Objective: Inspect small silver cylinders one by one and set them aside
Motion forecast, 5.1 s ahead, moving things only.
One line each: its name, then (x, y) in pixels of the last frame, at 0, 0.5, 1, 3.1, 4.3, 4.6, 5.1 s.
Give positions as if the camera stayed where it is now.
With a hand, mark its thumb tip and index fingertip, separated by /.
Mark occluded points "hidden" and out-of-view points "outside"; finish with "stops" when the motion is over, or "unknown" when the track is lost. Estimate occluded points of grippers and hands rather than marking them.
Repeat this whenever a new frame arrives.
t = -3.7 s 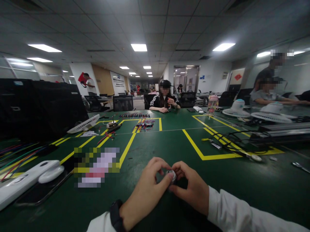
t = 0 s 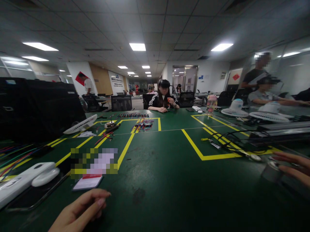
silver cylindrical motor: hidden (216, 169) (170, 178) (269, 170) (269, 170) (257, 168) (239, 165)
tiny metal gear: hidden hidden (170, 173) (167, 186) hidden hidden hidden

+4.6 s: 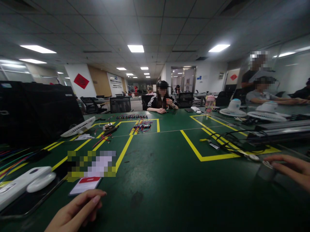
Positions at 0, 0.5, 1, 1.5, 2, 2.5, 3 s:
silver cylindrical motor: (255, 168) (237, 166) (168, 180) (169, 180) (171, 180) (223, 164) (271, 166)
tiny metal gear: hidden hidden (169, 175) (168, 175) (165, 182) (163, 188) (163, 188)

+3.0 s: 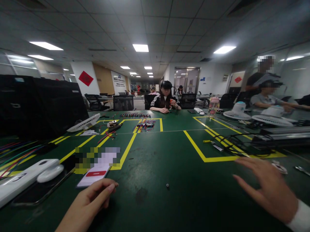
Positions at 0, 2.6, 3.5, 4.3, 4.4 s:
silver cylindrical motor: (278, 169) (248, 168) (173, 180) (183, 178) (197, 170)
tiny metal gear: (168, 186) hidden (173, 176) (168, 186) (168, 186)
left hand: (115, 184)/(116, 185) (117, 186)/(117, 189) (176, 179)/(177, 174) (163, 181)/(165, 170) (148, 175)/(152, 170)
right hand: (227, 182)/(224, 167) (249, 174)/(252, 162) (173, 195)/(171, 180) (182, 187)/(181, 175) (195, 177)/(194, 166)

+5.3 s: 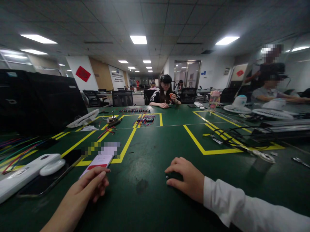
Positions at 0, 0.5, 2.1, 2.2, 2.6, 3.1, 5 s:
silver cylindrical motor: (263, 162) (263, 162) hidden (256, 160) (180, 169) (174, 172) (269, 163)
tiny metal gear: (167, 177) hidden hidden hidden hidden (173, 167) (167, 180)
left hand: (107, 172)/(109, 171) (108, 172)/(109, 172) (108, 172)/(108, 173) (109, 172)/(109, 173) (106, 173)/(107, 173) (157, 175)/(158, 168) (116, 177)/(117, 175)
right hand: (168, 182)/(167, 175) (266, 157)/(266, 152) unknown

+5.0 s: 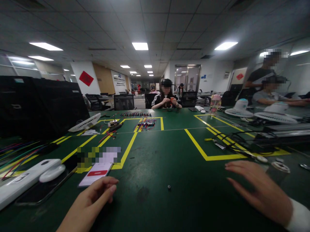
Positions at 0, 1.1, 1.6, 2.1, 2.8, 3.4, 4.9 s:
silver cylindrical motor: (278, 171) (278, 171) (278, 171) (238, 175) (179, 181) (183, 181) (276, 169)
tiny metal gear: (169, 188) hidden hidden hidden (177, 176) (169, 166) (171, 188)
left hand: (116, 184)/(117, 182) (115, 181)/(114, 177) (114, 181)/(115, 176) (115, 181)/(114, 177) (134, 183)/(136, 180) (170, 169)/(172, 170) (113, 181)/(115, 179)

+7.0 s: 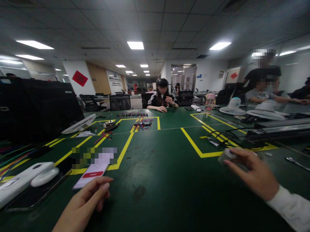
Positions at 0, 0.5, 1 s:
silver cylindrical motor: (227, 157) (171, 178) (173, 176)
left hand: (108, 182)/(110, 180) (118, 183)/(120, 180) (168, 165)/(169, 167)
right hand: (228, 163)/(230, 151) (174, 188)/(172, 164) (174, 189)/(174, 163)

